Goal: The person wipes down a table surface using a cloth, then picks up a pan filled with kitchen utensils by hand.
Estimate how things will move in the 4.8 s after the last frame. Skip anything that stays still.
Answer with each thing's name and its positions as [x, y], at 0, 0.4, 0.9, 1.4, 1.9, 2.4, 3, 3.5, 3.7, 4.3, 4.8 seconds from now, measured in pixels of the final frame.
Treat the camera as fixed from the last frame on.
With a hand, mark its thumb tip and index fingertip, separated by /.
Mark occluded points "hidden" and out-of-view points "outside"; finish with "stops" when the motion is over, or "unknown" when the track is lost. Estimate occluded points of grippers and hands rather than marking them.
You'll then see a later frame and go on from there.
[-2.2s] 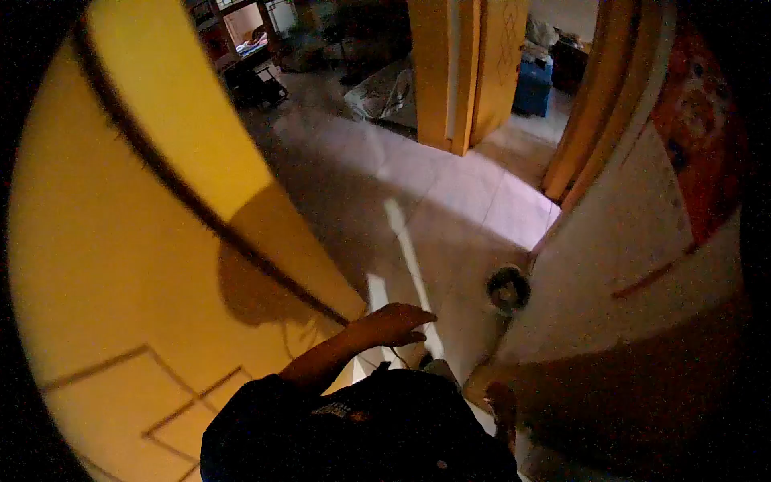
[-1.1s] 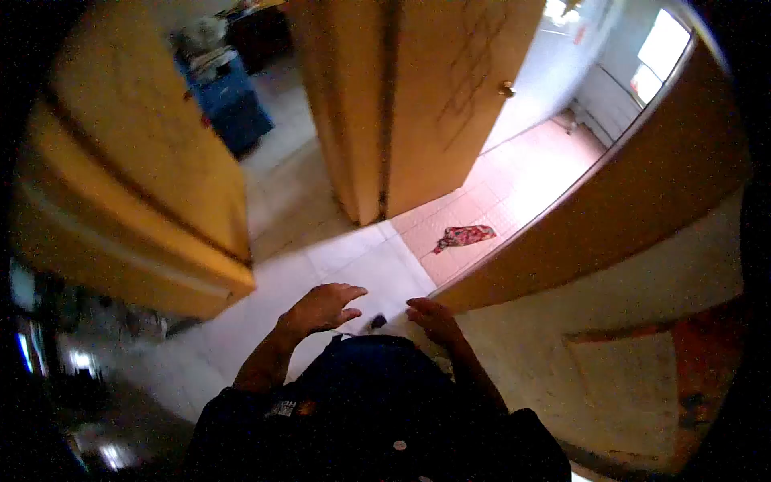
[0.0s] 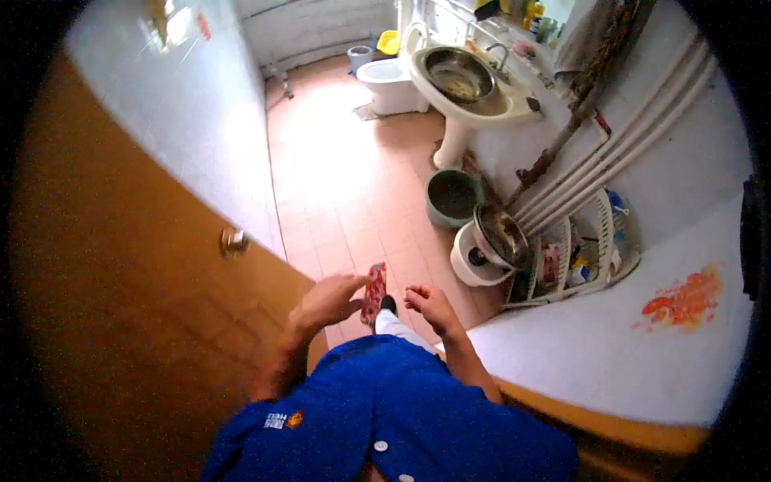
left hand: [368, 306]/[371, 283] [369, 182]/[373, 169] [372, 91]/[378, 87] [382, 56]/[384, 54] [359, 45]/[362, 45] [335, 39]/[339, 38] [349, 49]/[356, 49] [368, 53]/[377, 52] [372, 50]/[381, 49] [364, 50]/[373, 50] [378, 56]/[388, 58]
right hand: [407, 294]/[404, 292] [422, 186]/[421, 188] [416, 113]/[417, 116] [415, 68]/[416, 72] [391, 60]/[393, 64] [361, 45]/[366, 49] [375, 59]/[381, 64] [394, 90]/[400, 95] [394, 87]/[400, 93] [379, 69]/[387, 75] [383, 85]/[390, 94]

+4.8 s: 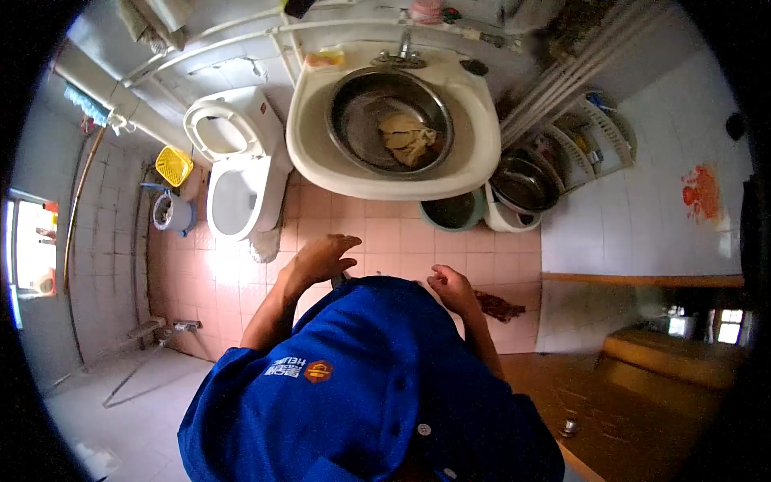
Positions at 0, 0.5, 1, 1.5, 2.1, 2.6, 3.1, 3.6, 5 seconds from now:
left hand: [353, 263]/[357, 242] [420, 266]/[421, 244] [427, 259]/[427, 234] [366, 277]/[361, 249] [352, 313]/[340, 291] [403, 282]/[400, 259] [453, 241]/[454, 220] [482, 211]/[486, 200] [628, 312]/[630, 310]
right hand: [428, 279]/[434, 268] [477, 282]/[480, 271] [475, 273]/[477, 266] [433, 264]/[429, 253] [404, 268]/[399, 253] [473, 273]/[474, 263] [502, 273]/[504, 270] [516, 264]/[516, 256] [629, 326]/[627, 323]

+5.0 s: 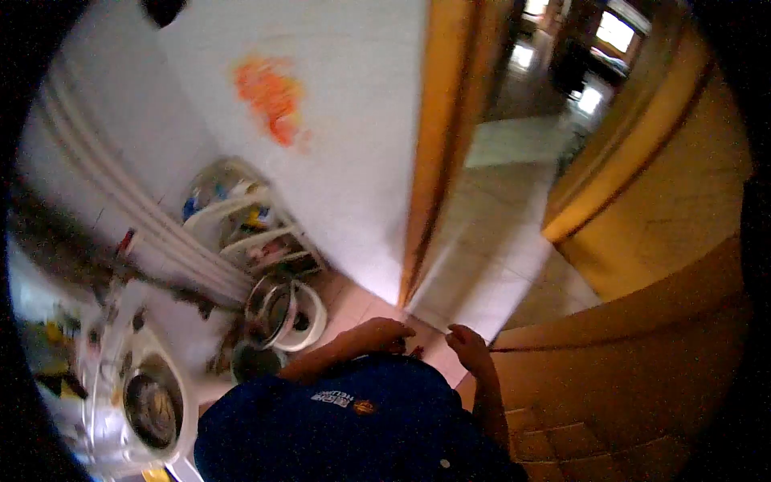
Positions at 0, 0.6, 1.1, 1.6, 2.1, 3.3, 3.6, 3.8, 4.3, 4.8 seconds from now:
left hand: [403, 351]/[414, 334] [523, 238]/[522, 227] [485, 158]/[478, 152] [421, 104]/[412, 103] [351, 93]/[342, 96] [199, 106]/[195, 111] [173, 112]/[170, 115] [161, 123]/[157, 126] [129, 148]/[126, 154] [98, 185]/[95, 190]
right hand: [446, 340]/[449, 328] [533, 215]/[527, 214] [500, 160]/[494, 162] [449, 105]/[449, 108] [343, 76]/[342, 82] [189, 101]/[190, 105] [198, 105]/[199, 106] [188, 116]/[189, 117] [124, 152]/[125, 153] [114, 179]/[115, 180]

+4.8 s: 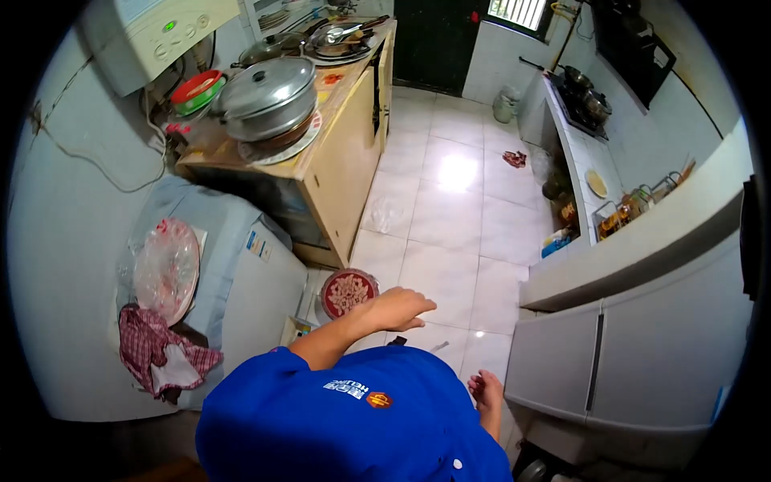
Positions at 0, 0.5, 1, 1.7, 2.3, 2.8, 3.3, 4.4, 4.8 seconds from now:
left hand: [419, 328]/[431, 309] [459, 200]/[459, 190] [474, 128]/[474, 122] [455, 68]/[452, 67] [420, 25]/[417, 24] [389, 22]/[385, 21] [405, 15]/[402, 14] [392, 3]/[389, 3] outside
right hand: [481, 371]/[477, 371] [511, 224]/[509, 227] [499, 136]/[496, 141] [500, 127]/[500, 131] [455, 59]/[455, 62] [431, 58]/[432, 60] [392, 32]/[390, 36] outside outside

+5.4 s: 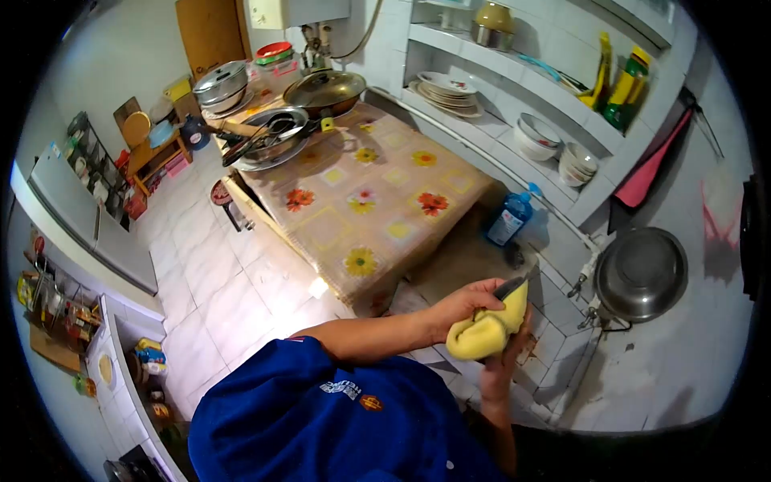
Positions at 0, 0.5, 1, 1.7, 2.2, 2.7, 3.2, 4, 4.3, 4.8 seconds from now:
yellow and gray cleaning cloth: [490, 322] [286, 206] [314, 203] [381, 183] [431, 161] [363, 200] [293, 190] [263, 194] [260, 187] [251, 193]
left hand: [499, 307]/[513, 294] [336, 232]/[343, 222] [321, 222]/[323, 218] [321, 225]/[322, 221] [322, 223]/[324, 221] [324, 225]/[323, 222] [304, 213]/[307, 206] [316, 221]/[318, 204] [306, 211]/[305, 196] [313, 223]/[311, 212]
right hand: [495, 346]/[528, 307] [369, 257]/[391, 230] [352, 272]/[342, 251] [399, 225]/[390, 213] [438, 186]/[439, 182] [370, 225]/[375, 214] [330, 222]/[337, 215] [367, 233]/[374, 224] [363, 233]/[370, 225] [362, 233]/[367, 226]

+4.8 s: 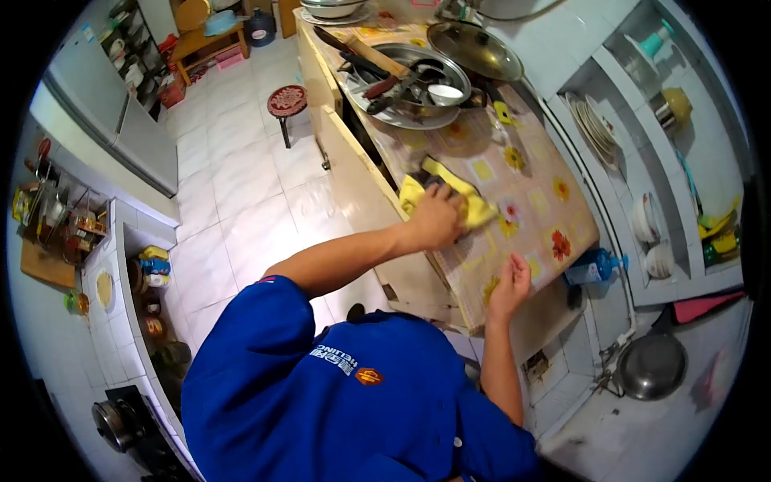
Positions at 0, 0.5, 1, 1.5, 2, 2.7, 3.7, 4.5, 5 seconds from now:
yellow and gray cleaning cloth: [443, 198] [468, 229] [492, 266] [491, 282] [510, 271] [504, 289] [483, 242] [506, 183] [497, 139]
left hand: [457, 227]/[457, 212] [467, 245]/[475, 236] [490, 302]/[498, 288] [469, 265]/[481, 258] [452, 222]/[458, 215] [454, 223]/[458, 217] [452, 223]/[457, 216] [439, 178]/[445, 173] [441, 178]/[446, 172]
right hand: [508, 263]/[512, 255] [520, 263]/[516, 255] [549, 278]/[539, 269] [474, 309]/[494, 272] [507, 295]/[514, 274] [509, 302]/[513, 284] [495, 256]/[501, 234] [499, 189]/[508, 177] [486, 148]/[490, 138]

